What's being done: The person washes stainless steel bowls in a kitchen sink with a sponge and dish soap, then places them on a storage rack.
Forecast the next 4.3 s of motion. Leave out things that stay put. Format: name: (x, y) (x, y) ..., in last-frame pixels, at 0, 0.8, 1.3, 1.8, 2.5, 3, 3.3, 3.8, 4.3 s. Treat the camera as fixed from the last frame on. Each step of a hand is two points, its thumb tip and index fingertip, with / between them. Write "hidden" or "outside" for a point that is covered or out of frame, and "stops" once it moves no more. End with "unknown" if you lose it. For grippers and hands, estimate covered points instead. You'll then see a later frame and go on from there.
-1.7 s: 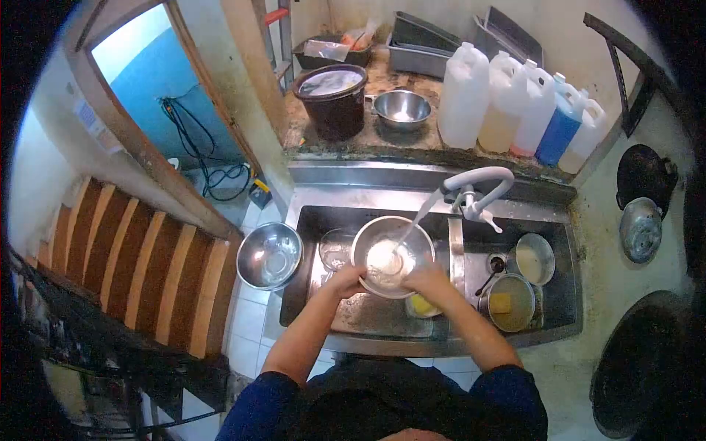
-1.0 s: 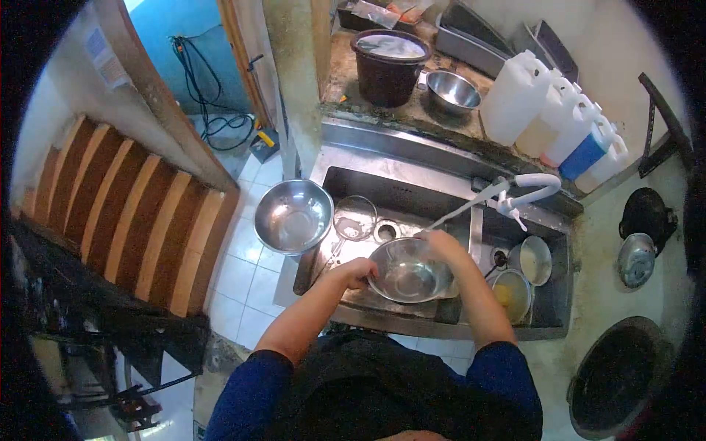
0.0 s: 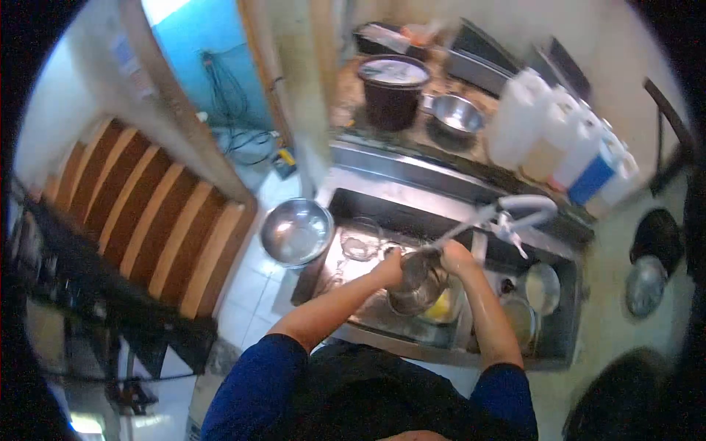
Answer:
medium stainless steel bowl: (417, 283) (332, 282) hidden hidden hidden hidden hidden hidden hidden
wide stainless steel bowl: (296, 233) (323, 209) (325, 254) (292, 258) stops
small stainless steel bowl: (457, 116) (457, 116) (457, 116) (457, 116) (430, 220) (430, 247) (428, 257) (432, 259) (433, 252)
left hand: (403, 270)/(400, 255) (309, 277)/(312, 267) (283, 259)/(307, 261) (269, 273)/(267, 257) (254, 267)/(257, 272) (312, 258)/(304, 236) (410, 244)/(412, 243) (440, 231)/(448, 235) (421, 237)/(433, 245)
right hand: (439, 253)/(433, 246) (355, 222)/(354, 209) (360, 254)/(369, 230) (416, 141)/(423, 126) (429, 254)/(426, 248) (460, 266)/(444, 263) (451, 261)/(439, 260) (447, 233)/(451, 222) (467, 252)/(458, 246)

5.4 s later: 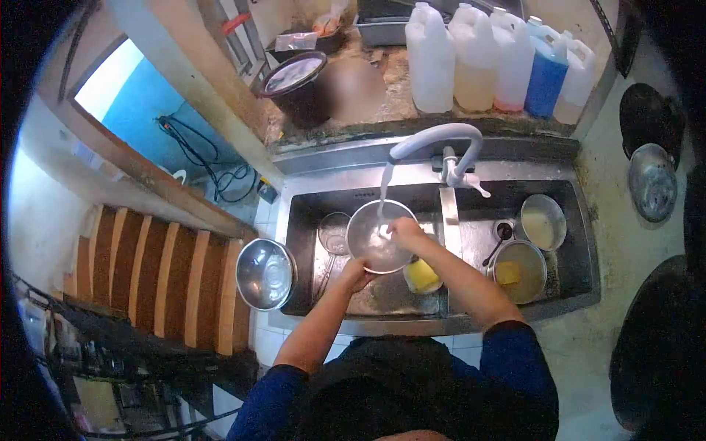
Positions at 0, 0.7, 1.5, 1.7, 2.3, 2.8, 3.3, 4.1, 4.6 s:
small stainless steel bowl: (382, 236) (385, 238) (407, 238) (404, 237) (397, 241) (380, 248) (358, 250) (333, 250) (279, 246)
left hand: (370, 262)/(377, 259) (376, 272)/(380, 262) (387, 232)/(382, 234) (384, 236)/(380, 236) (379, 240)/(374, 242) (359, 247)/(352, 249) (341, 242)/(335, 242) (257, 256)/(238, 244) (248, 292)/(253, 285)
right hand: (395, 231)/(393, 229) (373, 254)/(378, 253) (432, 234)/(433, 211) (430, 232)/(428, 208) (422, 236)/(414, 207) (405, 228)/(408, 221) (392, 228)/(395, 231) (373, 255)/(360, 243) (312, 244)/(313, 240)

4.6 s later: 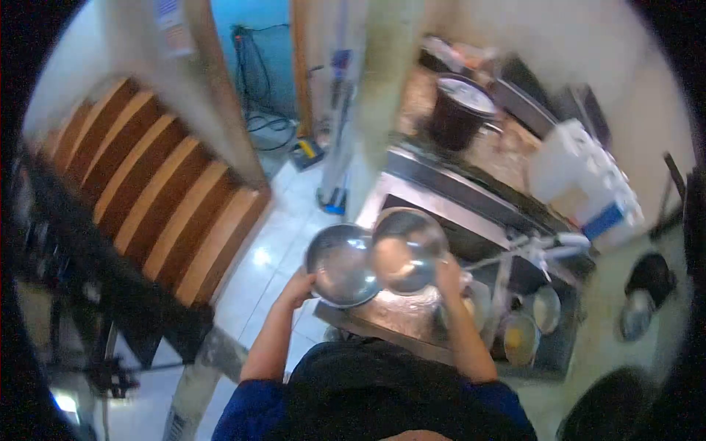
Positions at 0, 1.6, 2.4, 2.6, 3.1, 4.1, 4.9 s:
wide stainless steel bowl: (343, 266) outside outside outside (81, 369) (66, 286) (66, 281)
small stainless steel bowl: (408, 250) outside outside outside (79, 367) (65, 279) (66, 275)
stack of black bowls with clear lid: hidden hidden hidden hidden hidden (64, 166) (78, 153)
left hand: (321, 276)/(322, 268) outside outside outside (91, 386)/(88, 381) (61, 287)/(66, 283) (62, 287)/(68, 284)
right hand: (434, 262)/(431, 257) (255, 418)/(254, 419) (145, 397)/(145, 398) (92, 399)/(93, 401) unknown

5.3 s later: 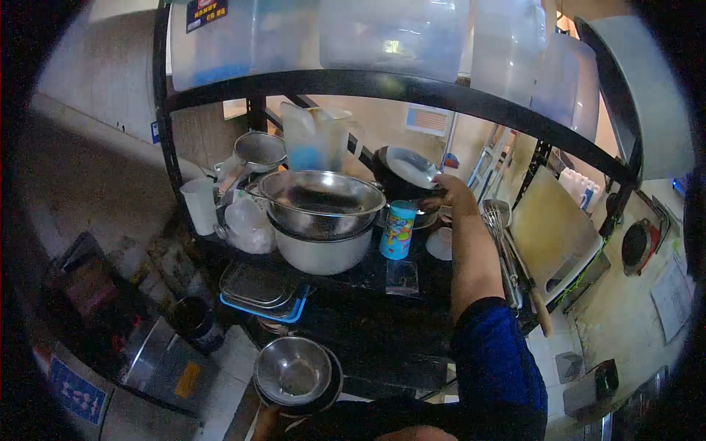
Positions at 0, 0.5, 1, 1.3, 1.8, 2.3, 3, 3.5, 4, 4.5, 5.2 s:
wide stainless steel bowl: (301, 380) (323, 365) (364, 363) (375, 363) hidden hidden hidden hidden hidden hidden hidden
small stainless steel bowl: (293, 370) (321, 350) (370, 347) (382, 348) hidden hidden hidden hidden hidden hidden hidden
stack of black bowls with clear lid: (408, 176) (451, 156) (490, 206) (469, 263) (374, 364) (350, 377) (378, 365) (475, 205) (460, 149) (415, 156) (410, 172)
left hand: (283, 396)/(284, 390) (300, 378)/(306, 375) (336, 366)/(344, 355) (346, 368)/(351, 347) (321, 393)/(333, 382) (311, 399)/(318, 401) (325, 390)/(327, 361) (434, 242)/(441, 245) (426, 163)/(431, 170) (384, 185)/(386, 177) (387, 154)/(379, 156)
right hand: (429, 196)/(431, 180) (473, 170)/(460, 170) (515, 228)/(501, 232) (483, 300)/(478, 298) (398, 376)/(406, 371) (385, 392)/(411, 381) (420, 381)/(418, 373) (534, 211)/(508, 227) (502, 144)/(489, 156) (447, 150)/(435, 162) (437, 169)/(438, 175)

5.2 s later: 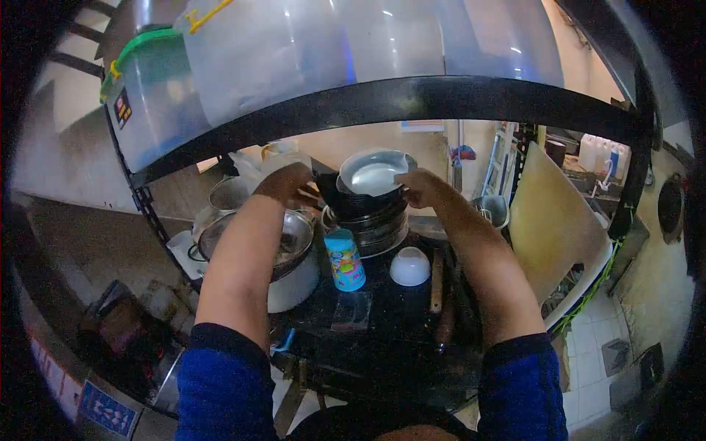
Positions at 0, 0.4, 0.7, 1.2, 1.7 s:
left hand: (321, 181)/(319, 183) (334, 175)/(337, 181) (327, 196)/(332, 191) (320, 211)/(326, 197) (320, 209)/(319, 197)
right hand: (393, 179)/(400, 184) (390, 183)/(400, 187) (373, 185)/(380, 183) (383, 156)/(396, 165) (389, 184)/(387, 180)

